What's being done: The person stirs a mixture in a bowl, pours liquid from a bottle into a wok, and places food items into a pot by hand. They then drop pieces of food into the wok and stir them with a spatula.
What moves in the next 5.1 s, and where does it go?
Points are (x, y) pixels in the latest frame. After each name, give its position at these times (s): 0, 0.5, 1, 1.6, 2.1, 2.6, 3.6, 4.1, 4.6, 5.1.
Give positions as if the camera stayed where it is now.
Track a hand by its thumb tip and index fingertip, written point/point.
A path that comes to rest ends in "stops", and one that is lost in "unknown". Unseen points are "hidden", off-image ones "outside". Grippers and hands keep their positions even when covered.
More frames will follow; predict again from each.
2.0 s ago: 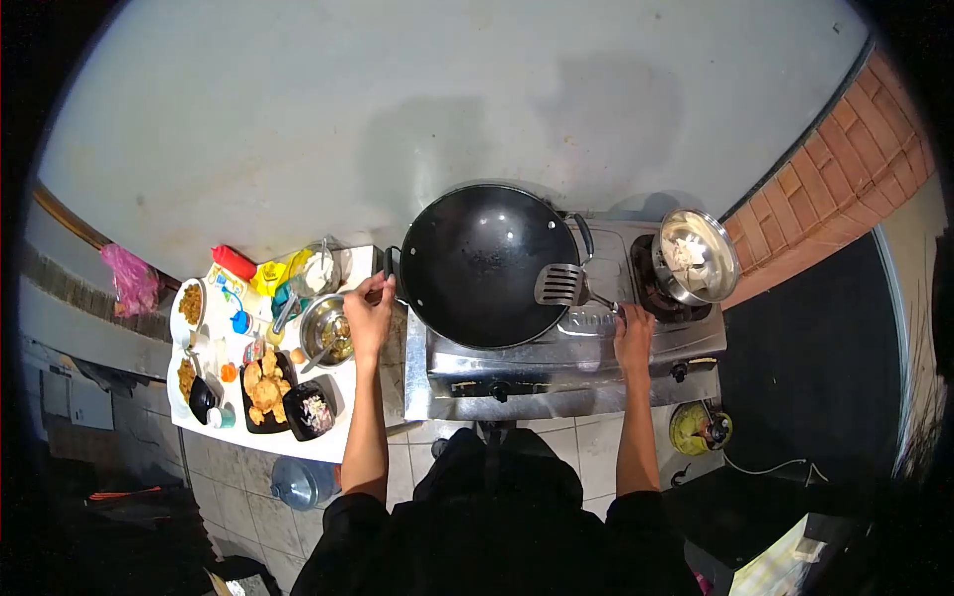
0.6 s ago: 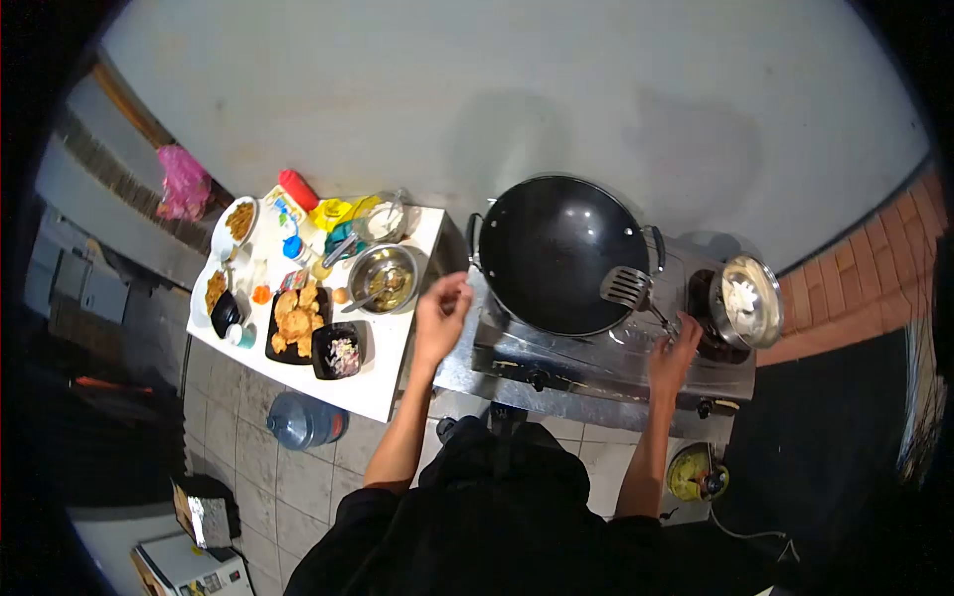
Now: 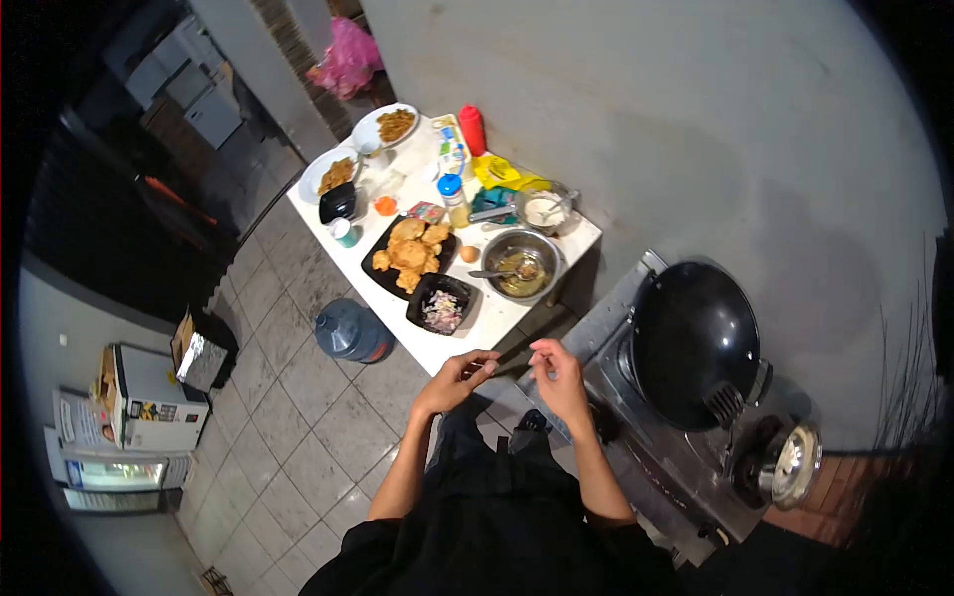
metal spoon: (498, 274) (498, 274) (498, 274) (503, 268) (523, 280) (536, 279) (530, 286) (535, 291) (525, 300) (523, 298)
left hand: (495, 368)/(497, 357) (458, 310)/(466, 306) (446, 272)/(457, 265) (450, 251)/(461, 243) (483, 273)/(485, 265) (488, 271)/(487, 264) (489, 264)/(488, 252) (493, 257)/(492, 247) stops
right hand: (534, 358)/(534, 347) (487, 312)/(480, 317) (481, 280)/(474, 285) (491, 275)/(488, 281) (516, 309)/(516, 313) (518, 321)/(521, 320) (525, 312)/(523, 319) (541, 313)/(528, 321) (540, 328)/(529, 333) (531, 330)/(528, 338)

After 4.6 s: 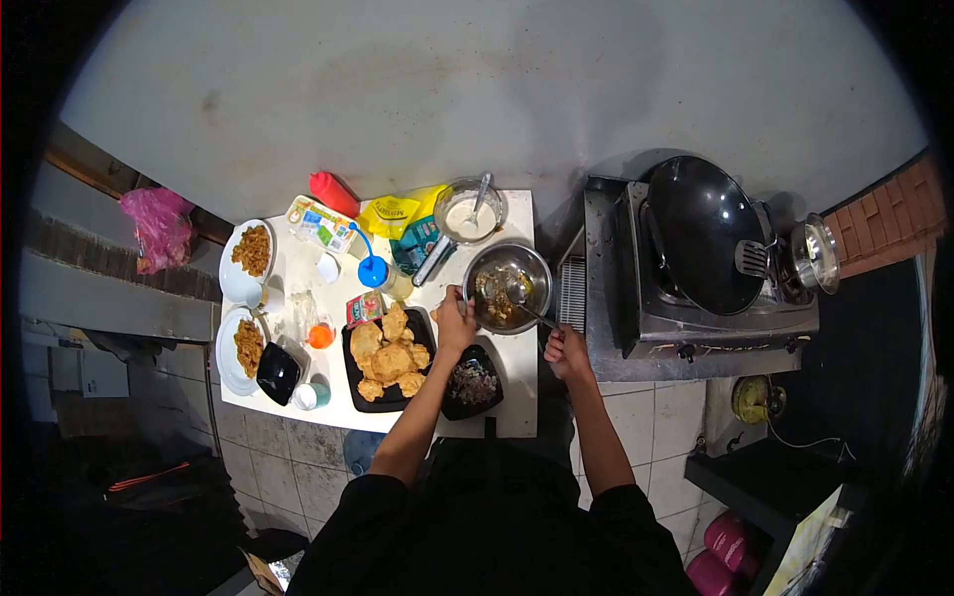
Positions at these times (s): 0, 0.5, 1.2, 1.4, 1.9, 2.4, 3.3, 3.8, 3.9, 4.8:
clear squeeze bottle with blue cap: (382, 277) (382, 277) (382, 277) (382, 277) (382, 277) (371, 278) (733, 244) (766, 202) (770, 197) (777, 213)
metal spoon: (526, 310) (522, 310) (532, 301) (532, 298) (511, 298) (514, 299) (534, 301) (548, 302) stops
left hand: (469, 300)/(461, 294) (470, 300)/(461, 292) (469, 297)/(459, 289) (464, 300)/(456, 286) (424, 303)/(395, 300) (390, 268)/(364, 262) (730, 320)/(705, 229) (734, 285)/(716, 246) (736, 278)/(721, 242) (738, 264)/(728, 243)
right hand: (559, 321)/(557, 334) (554, 329)/(560, 340) (555, 321)/(551, 335) (551, 316)/(546, 331) (531, 309)/(527, 327) (551, 321)/(542, 338) (761, 231)/(738, 221) (760, 201)/(765, 180) (762, 194)/(764, 176) (773, 194)/(773, 187)

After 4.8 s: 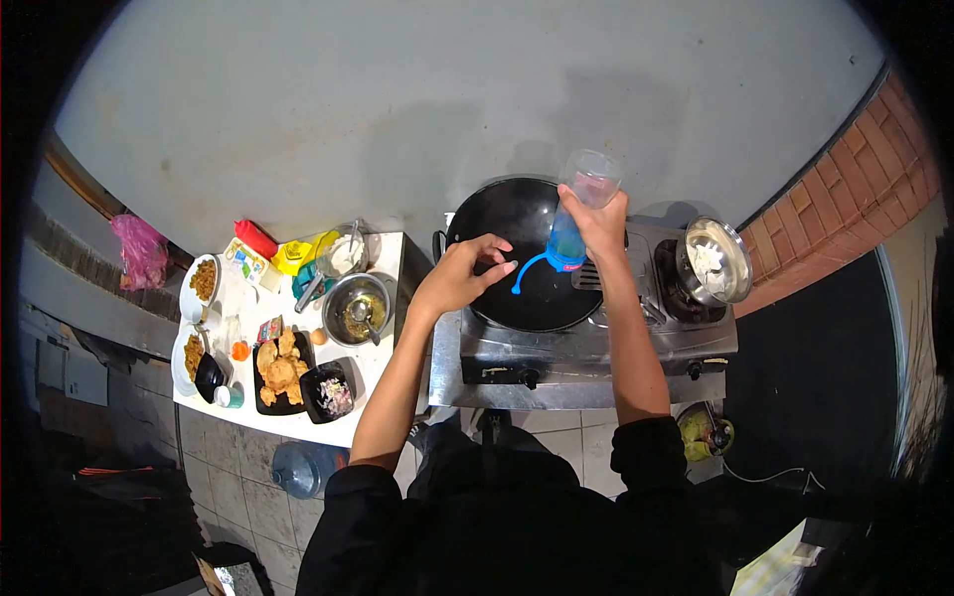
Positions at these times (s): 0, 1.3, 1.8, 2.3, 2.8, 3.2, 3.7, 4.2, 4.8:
clear squeeze bottle with blue cap: (581, 210) (553, 198) (555, 200) (556, 209) (558, 217) (558, 214) (557, 221) (554, 220) (541, 216)
left hand: (513, 270)/(508, 252) (547, 230)/(532, 198) (552, 231)/(538, 195) (543, 236)/(530, 208) (551, 243)/(536, 213) (551, 242)/(536, 211) (546, 247)/(534, 221) (548, 245)/(536, 216) (537, 241)/(522, 216)
right hand: (560, 188)/(572, 182) (527, 181)/(547, 181) (532, 186)/(544, 182) (530, 194)/(546, 192) (535, 201)/(552, 196) (535, 201)/(549, 196) (535, 203)/(548, 202) (529, 205)/(545, 200) (516, 201)/(533, 195)

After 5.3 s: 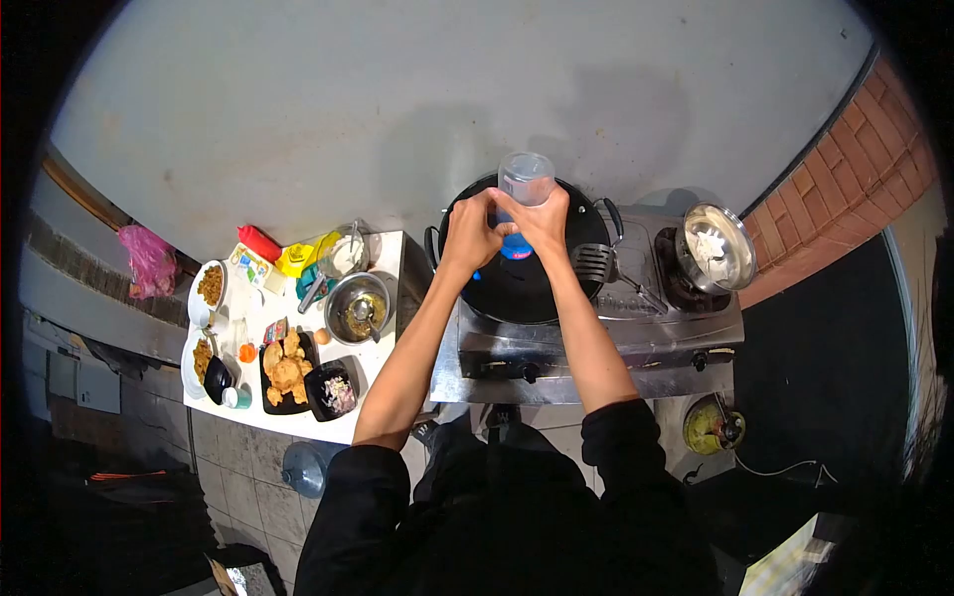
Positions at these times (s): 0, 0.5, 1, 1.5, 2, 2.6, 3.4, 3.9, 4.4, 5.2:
clear squeeze bottle with blue cap: (522, 201) (507, 193) (507, 170) (515, 170) (531, 171) (563, 171) (554, 200) (543, 215) (528, 227) (496, 195)
left hand: (514, 228)/(498, 205) (505, 213)/(487, 187) (506, 194)/(488, 162) (511, 187)/(497, 164) (534, 186)/(521, 162) (567, 188)/(559, 162) (563, 222)/(556, 192) (553, 235)/(535, 212) (533, 246)/(515, 220) (486, 210)/(476, 182)
right hand: (494, 192)/(516, 185) (483, 182)/(499, 173) (486, 174)/(498, 154) (505, 183)/(510, 163) (521, 186)/(529, 164) (555, 183)/(562, 160) (543, 208)/(553, 187) (534, 222)/(543, 206) (520, 230)/(529, 215) (485, 203)/(491, 185)

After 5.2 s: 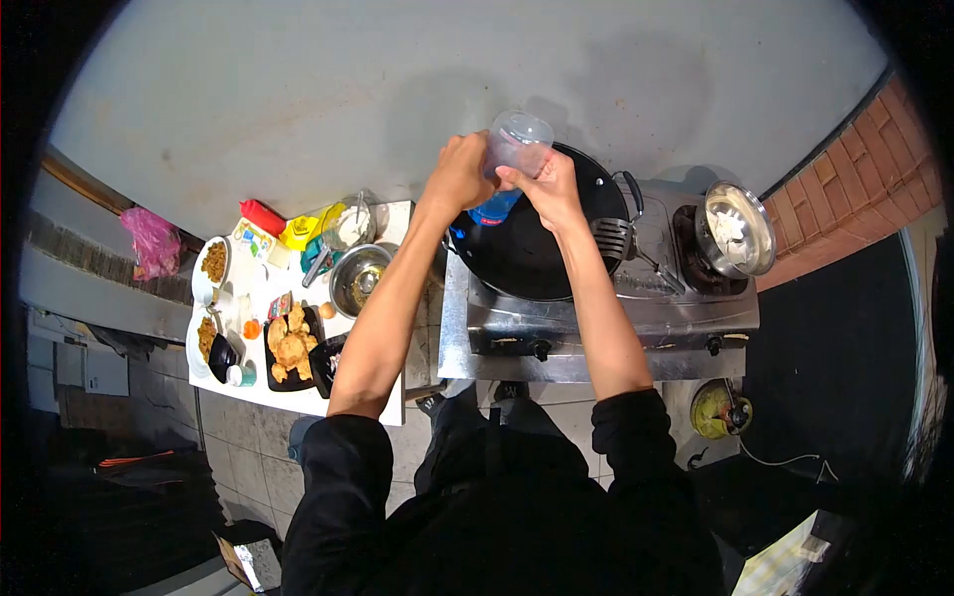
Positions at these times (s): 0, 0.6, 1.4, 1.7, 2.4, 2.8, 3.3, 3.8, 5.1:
clear squeeze bottle with blue cap: (510, 164) (515, 146) (540, 130) (559, 128) (604, 142) (602, 157) (587, 189) (583, 210) (518, 145)
left hand: (499, 180)/(488, 150) (505, 160)/(501, 132) (526, 144)/(525, 112) (552, 146)/(545, 113) (598, 166)/(599, 131) (599, 186)/(603, 142) (593, 212)/(588, 172) (582, 235)/(584, 194) (510, 164)/(504, 121)
right hand: (499, 172)/(505, 153) (504, 154)/(513, 139) (526, 150)/(536, 123) (547, 144)/(557, 122) (597, 161)/(606, 137) (585, 176)/(609, 141) (572, 202)/(588, 180) (577, 218)/(589, 197) (506, 158)/(519, 137)

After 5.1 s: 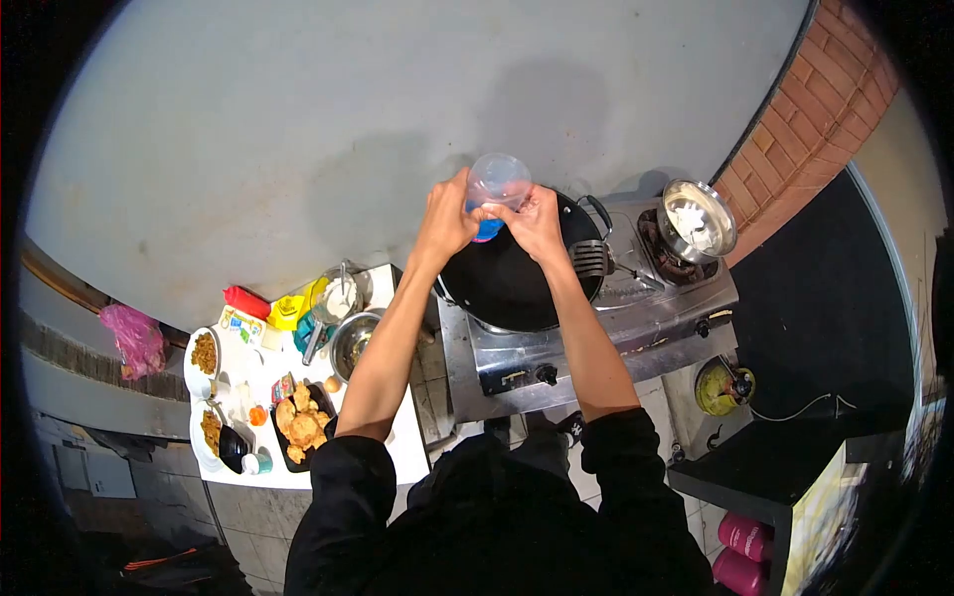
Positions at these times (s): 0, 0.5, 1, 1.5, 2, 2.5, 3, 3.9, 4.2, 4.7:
clear squeeze bottle with blue cap: (493, 194) (507, 173) (524, 174) (554, 174) (560, 191) (535, 220) (534, 225) (520, 217) (549, 212) (532, 206)
left hand: (490, 212)/(477, 174) (507, 187)/(498, 158) (520, 184)/(512, 159) (555, 193)/(543, 161) (570, 207)/(557, 181) (546, 240)/(524, 218) (556, 241)/(533, 219) (537, 242)/(516, 215) (570, 235)/(547, 194) (556, 213)/(533, 191)
right hand: (485, 208)/(493, 185) (499, 188)/(506, 168) (523, 186)/(528, 167) (554, 188)/(560, 168) (568, 205)/(567, 182) (540, 235)/(538, 210) (537, 235)/(532, 212) (526, 232)/(522, 202) (556, 235)/(540, 196) (635, 293)/(637, 272)

